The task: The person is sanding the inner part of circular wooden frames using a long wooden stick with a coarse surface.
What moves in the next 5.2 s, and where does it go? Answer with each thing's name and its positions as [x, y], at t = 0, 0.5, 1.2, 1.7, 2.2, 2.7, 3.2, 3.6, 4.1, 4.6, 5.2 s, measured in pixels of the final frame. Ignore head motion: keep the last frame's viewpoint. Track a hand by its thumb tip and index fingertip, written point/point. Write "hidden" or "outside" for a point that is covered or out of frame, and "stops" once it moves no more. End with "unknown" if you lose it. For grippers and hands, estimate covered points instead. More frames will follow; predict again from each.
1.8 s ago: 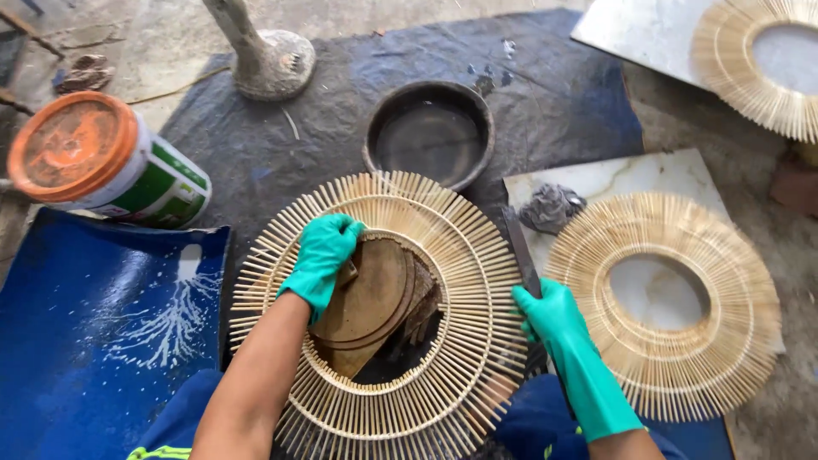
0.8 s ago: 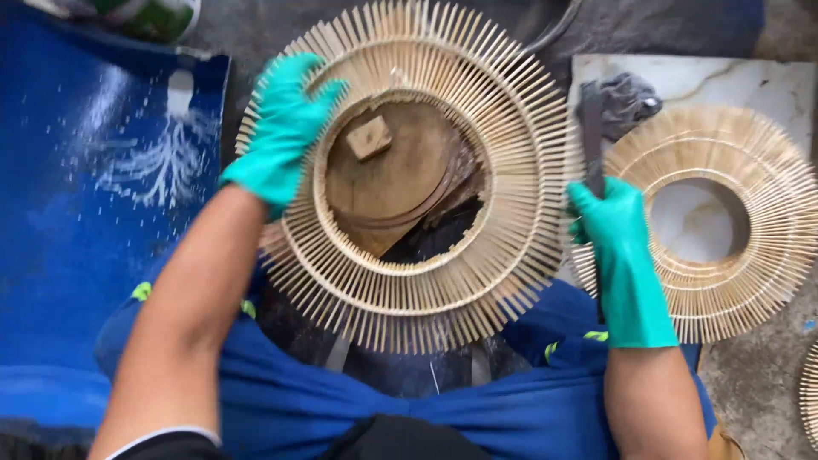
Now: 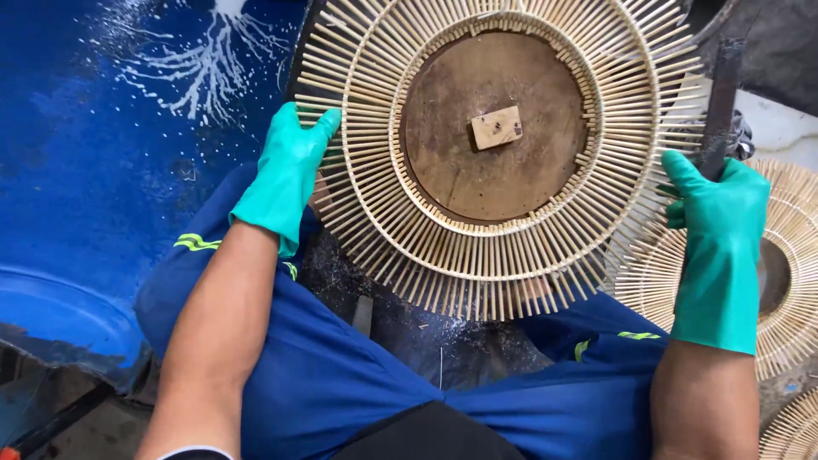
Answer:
round bamboo sunburst frame: [496, 125] [504, 131] [510, 148] [519, 127] [513, 129] [502, 150] [506, 148] [493, 150] [486, 162] [490, 153] [493, 148]
long dark sanding stick: [711, 160] [720, 159] [710, 173] [711, 153] [705, 151] [685, 174] [745, 214] [601, 315] [592, 314] [592, 322] [569, 350]
round wooden turntable with center block: [496, 128] [496, 128] [496, 128] [496, 128] [495, 129] [483, 145] [481, 139] [482, 143] [478, 153] [480, 142] [481, 138]
left hand: [337, 113]/[323, 105] [396, 132]/[363, 74] [559, 140]/[564, 69] [575, 161]/[594, 87] [567, 205]/[599, 127] [569, 191]/[592, 129] [513, 207]/[484, 113] [508, 212]/[462, 125] [500, 222]/[462, 131] [503, 216]/[463, 127] [513, 208]/[469, 120]
right hand: [670, 156]/[680, 167] [673, 164]/[685, 174] [666, 180]/[693, 189] [665, 163]/[708, 178] [666, 154]/[714, 165] [649, 177]/[680, 193] [761, 194]/[768, 179] [612, 304]/[609, 276] [599, 292]/[590, 280] [608, 304]/[609, 275] [584, 322]/[583, 290]

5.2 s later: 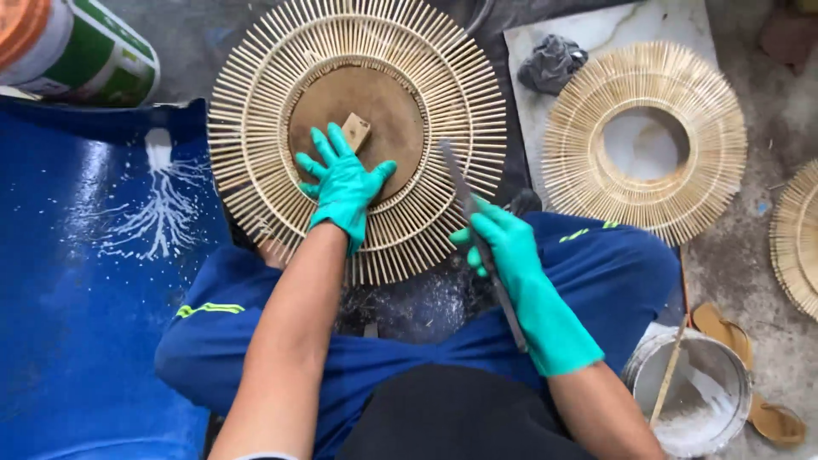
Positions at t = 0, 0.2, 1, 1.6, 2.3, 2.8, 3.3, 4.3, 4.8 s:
round bamboo sunburst frame: [357, 133] [355, 131] [372, 136] [373, 139] [372, 134] [362, 136] [367, 137] [364, 136] [357, 133]
long dark sanding stick: [483, 245] [510, 264] [526, 264] [481, 231] [480, 225] [522, 232] [530, 245] [519, 263] [631, 218]
round wooden turntable with center block: [355, 133] [355, 132] [372, 136] [372, 137] [371, 133] [362, 135] [368, 135] [364, 134] [357, 133]
left hand: [396, 167]/[330, 123] [395, 169]/[328, 124] [398, 175]/[334, 131] [400, 176]/[338, 123] [399, 174]/[339, 120] [394, 173]/[333, 118] [390, 180]/[342, 109] [388, 178]/[336, 119] [392, 171]/[335, 117]
right hand: [477, 216]/[472, 197] [506, 228]/[497, 222] [522, 233]/[512, 223] [477, 197]/[468, 191] [484, 187]/[482, 175] [522, 208]/[522, 196] [526, 224]/[518, 219] [517, 240]/[508, 234] [617, 197]/[604, 162]

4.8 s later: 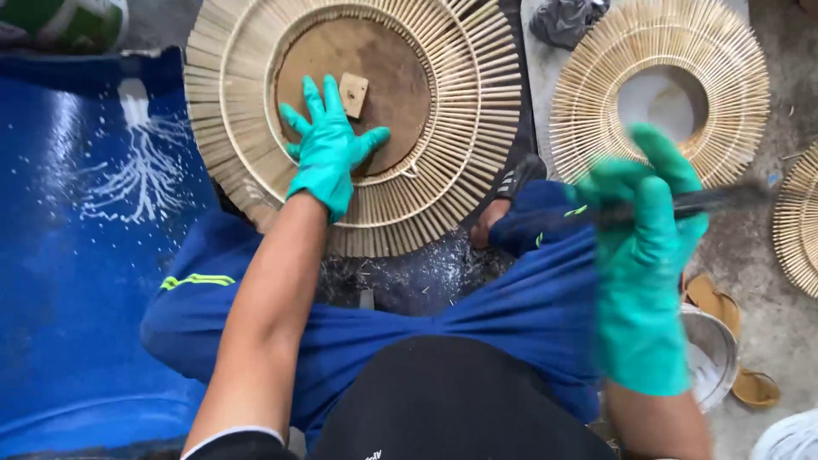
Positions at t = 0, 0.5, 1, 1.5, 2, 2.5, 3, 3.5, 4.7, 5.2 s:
round bamboo sunburst frame: [353, 96] [353, 89] [365, 100] [360, 97] [364, 101] [367, 106] [368, 99] [362, 100] [365, 99] [364, 110]
long dark sanding stick: [652, 210] [546, 239] [551, 249] [549, 263] [550, 282] [557, 272] [559, 267] [559, 261] [542, 220] [540, 251]
round wooden turntable with center block: [353, 96] [355, 88] [366, 100] [362, 95] [364, 102] [365, 107] [367, 101] [360, 100] [363, 100] [363, 110]
left hand: [389, 141]/[329, 76] [374, 149]/[348, 64] [371, 153]/[353, 66] [369, 152]/[361, 65] [364, 154]/[354, 69] [375, 157]/[347, 70] [375, 151]/[350, 61] [391, 136]/[330, 69] [386, 145]/[350, 59] [383, 151]/[349, 67]
right hand: [639, 185]/[628, 145] [477, 213]/[467, 192] [478, 223]/[473, 201] [468, 233]/[459, 212] [471, 241]/[463, 215] [484, 233]/[476, 209] [490, 227]/[484, 203] [498, 221]/[490, 204] [540, 190]/[534, 171] [538, 215]/[527, 195]

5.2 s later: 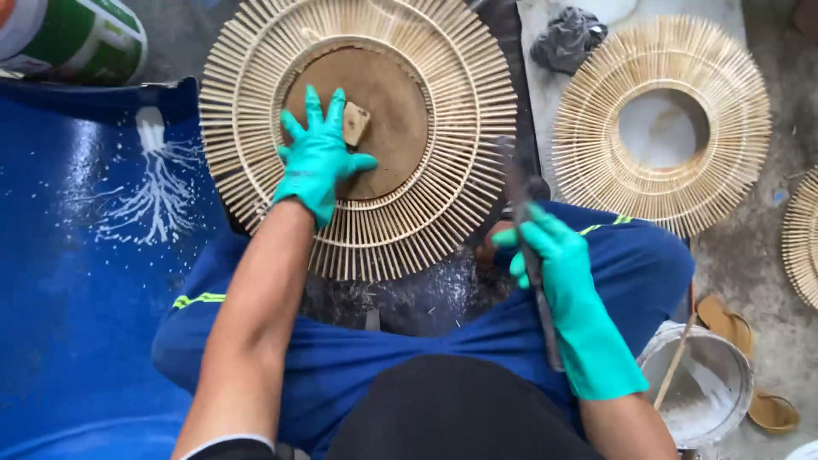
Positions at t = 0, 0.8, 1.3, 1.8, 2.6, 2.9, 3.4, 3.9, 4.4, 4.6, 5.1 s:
round bamboo sunburst frame: [355, 124] [348, 101] [349, 112] [357, 115] [352, 122] [355, 118] [355, 116] [352, 113] [355, 121] [352, 118] [351, 114]
long dark sanding stick: [532, 256] [516, 255] [511, 248] [518, 277] [510, 245] [517, 231] [681, 221] [544, 245] [532, 256] [528, 268] [537, 277]
round wooden turntable with center block: [354, 124] [347, 102] [348, 112] [354, 114] [352, 121] [355, 116] stops
left hand: [375, 163]/[339, 84] [384, 145]/[323, 79] [382, 157]/[324, 88] [373, 159]/[328, 81] [379, 158]/[329, 91] [378, 159]/[335, 87] [377, 154]/[328, 95] [377, 161]/[338, 86] [374, 159]/[343, 81] [375, 161]/[346, 84] [372, 165]/[347, 88]
right hand: [527, 220]/[517, 201] [507, 226]/[500, 208] [505, 218]/[496, 205] [513, 237]/[501, 223] [505, 211]/[502, 193] [515, 207]/[511, 191] [616, 196]/[602, 168] [475, 218]/[470, 196] [475, 225]/[465, 208] [468, 232]/[459, 213] [466, 242]/[455, 220]

